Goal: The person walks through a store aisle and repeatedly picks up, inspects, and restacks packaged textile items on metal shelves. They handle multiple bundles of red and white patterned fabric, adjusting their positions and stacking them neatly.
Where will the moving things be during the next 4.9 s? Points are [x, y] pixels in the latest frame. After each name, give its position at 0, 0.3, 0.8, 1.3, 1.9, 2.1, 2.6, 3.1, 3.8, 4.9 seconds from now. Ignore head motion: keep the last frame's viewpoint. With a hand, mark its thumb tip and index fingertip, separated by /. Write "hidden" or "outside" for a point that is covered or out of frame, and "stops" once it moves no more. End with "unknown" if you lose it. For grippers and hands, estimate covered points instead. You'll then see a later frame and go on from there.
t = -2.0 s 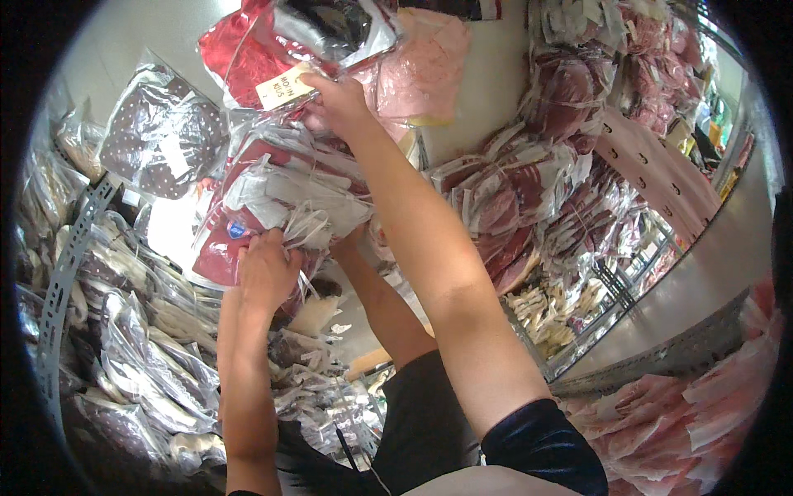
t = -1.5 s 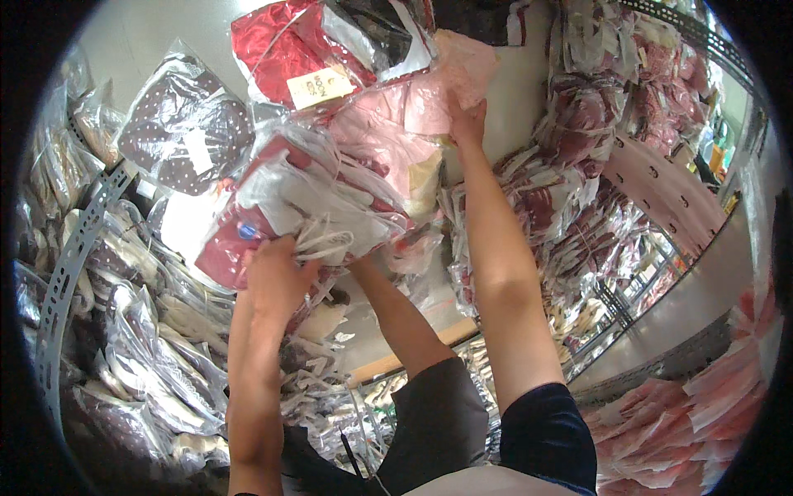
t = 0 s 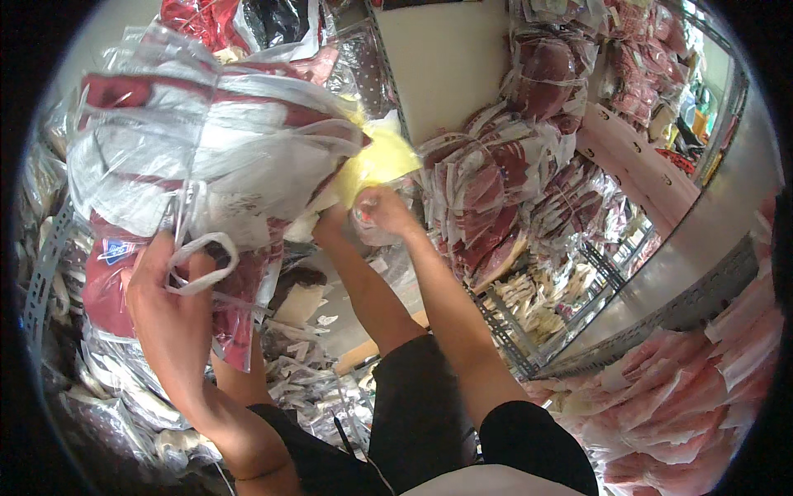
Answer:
tied bundle of maroon and white packaged garments: [204, 180] [325, 126] [489, 87] [491, 73] [500, 87] [508, 101] [482, 96] hidden hidden hidden
left hand: [198, 260]/[180, 251] [326, 211]/[307, 202] [517, 120]/[515, 108] [462, 57]/[409, 28] [354, 142]/[337, 124] [295, 237]/[283, 223] [214, 295]/[215, 297] [209, 376]/[214, 333] [277, 388]/[226, 334] [457, 401]/[444, 385]
right hand: [361, 205]/[359, 202] [365, 201]/[367, 186] [515, 137]/[480, 116] [478, 113]/[508, 113] [464, 135]/[500, 125] [450, 166]/[490, 151] [387, 347]/[398, 318] [456, 376]/[452, 364] [383, 425]/[369, 413] [398, 410]/[388, 401]

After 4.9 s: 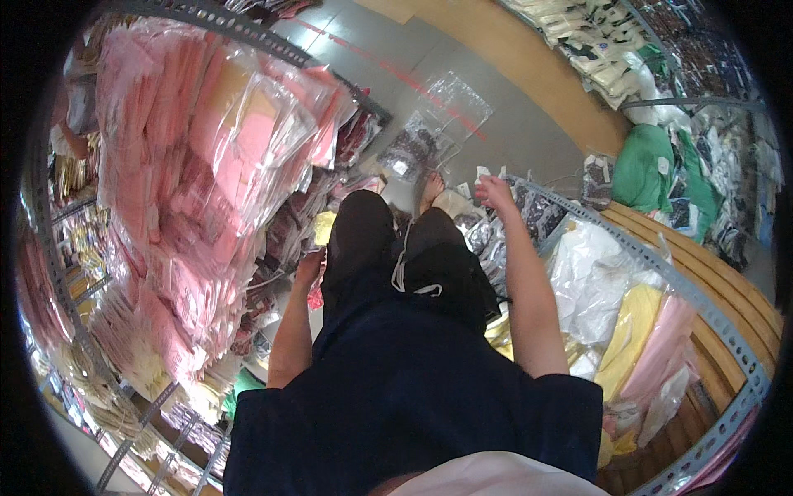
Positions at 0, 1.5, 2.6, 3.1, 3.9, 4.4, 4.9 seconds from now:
left hand: [325, 251]/[324, 256] [416, 113]/[420, 117] [318, 11]/[325, 18] outside/[317, 7] outside outside outside
right hand: [480, 175]/[478, 179] [548, 63]/[548, 70] outside outside outside outside outside

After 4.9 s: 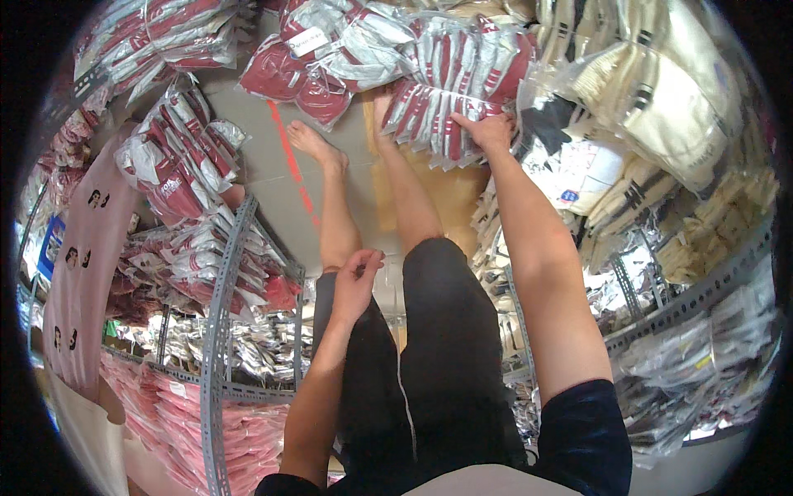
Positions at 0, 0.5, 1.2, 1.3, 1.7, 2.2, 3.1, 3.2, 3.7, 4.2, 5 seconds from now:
tied bundle of maroon and white packaged garments: [456, 93] [456, 93] [436, 95] [425, 97] [415, 115] [428, 117] [411, 101] [400, 93] [389, 103] [387, 99] [392, 123]
left hand: [377, 256]/[379, 255] [376, 230]/[381, 229] [343, 235]/[348, 236] [335, 235]/[341, 236] [329, 178]/[318, 160] [383, 154]/[355, 118] [340, 134]/[324, 131] [362, 145]/[330, 135] [397, 159]/[366, 147] [403, 160]/[365, 146] [301, 280]/[295, 277]
right hand: [454, 116]/[511, 115] [480, 123]/[502, 112] [456, 124]/[478, 133] [410, 125]/[433, 136] [329, 133]/[351, 134] [459, 162]/[455, 159] [446, 134]/[407, 130] [435, 127]/[399, 119] [429, 131]/[460, 97] [410, 135]/[443, 61] [429, 129]/[452, 80]

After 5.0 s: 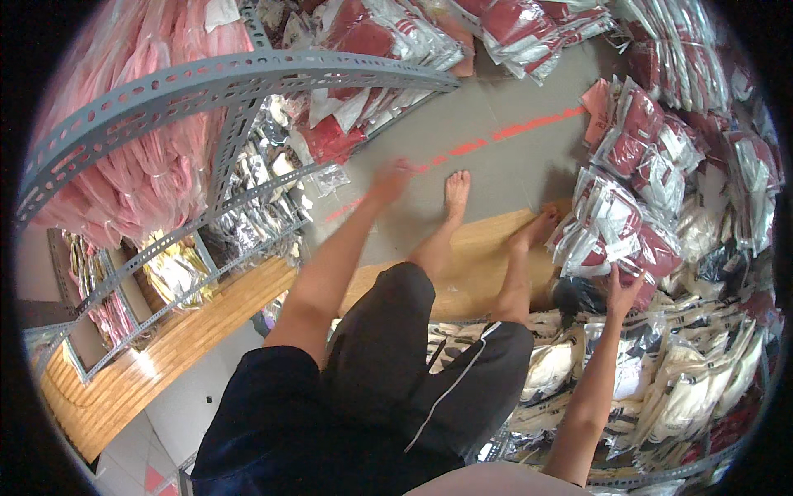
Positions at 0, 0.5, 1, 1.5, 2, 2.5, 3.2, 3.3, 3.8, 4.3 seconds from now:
maroon and white garment packs with blue logo: [372, 56] [372, 56] [366, 79] [363, 82] [370, 82] [364, 79] [364, 80] [366, 79] [372, 80] [368, 90]
left hand: [413, 172]/[408, 161] [321, 87]/[330, 90] [358, 96]/[356, 101] [338, 91]/[352, 96] [352, 100]/[357, 98] [353, 105]/[335, 91] [351, 77]/[343, 66] [357, 73]/[341, 55] [365, 69]/[358, 38] [368, 91]/[348, 71]
right hand: [616, 266]/[646, 269] [594, 287]/[612, 285] [427, 254]/[442, 247] [478, 308]/[491, 307] [432, 253]/[449, 249] [445, 279]/[460, 279] [431, 266]/[447, 267] [432, 267]/[448, 268] stops

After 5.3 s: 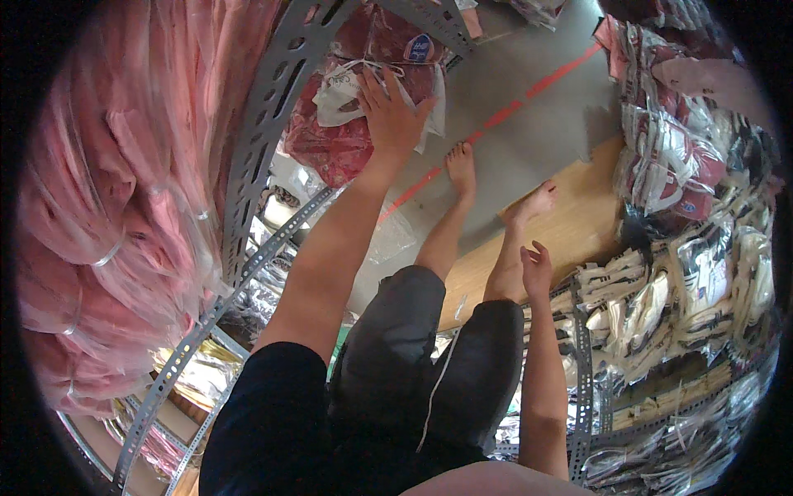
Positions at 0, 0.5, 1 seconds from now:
left hand: [423, 95]/[385, 68] [442, 157]/[421, 113] [426, 179]/[417, 121]
right hand: [523, 249]/[535, 242] [526, 258]/[538, 251] [497, 266]/[514, 254]

